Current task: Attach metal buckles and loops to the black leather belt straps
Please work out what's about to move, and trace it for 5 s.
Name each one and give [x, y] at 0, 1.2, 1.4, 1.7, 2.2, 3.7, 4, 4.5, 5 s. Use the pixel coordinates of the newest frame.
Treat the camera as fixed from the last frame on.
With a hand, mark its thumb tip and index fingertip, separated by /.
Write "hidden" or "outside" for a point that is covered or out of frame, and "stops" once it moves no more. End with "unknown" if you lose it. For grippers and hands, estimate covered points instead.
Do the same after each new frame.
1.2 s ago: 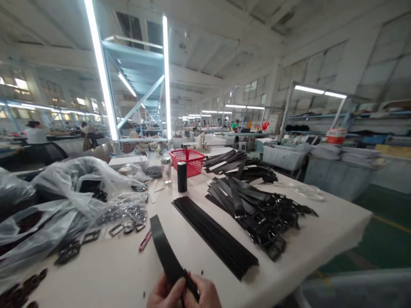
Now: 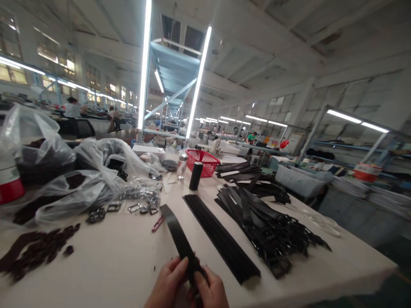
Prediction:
black leather strap with buckle: [180, 240] [179, 239] [180, 242] [230, 210] hidden hidden hidden hidden hidden
plain black leather strap: hidden hidden hidden hidden hidden [187, 278] [175, 298] outside outside
left hand: [190, 257]/[196, 261] [192, 264]/[197, 260] [185, 255]/[194, 263] [193, 265]/[196, 266] [197, 268]/[200, 268] [159, 250]/[165, 251] [143, 282]/[144, 268] [135, 296]/[137, 274] outside/[149, 302]

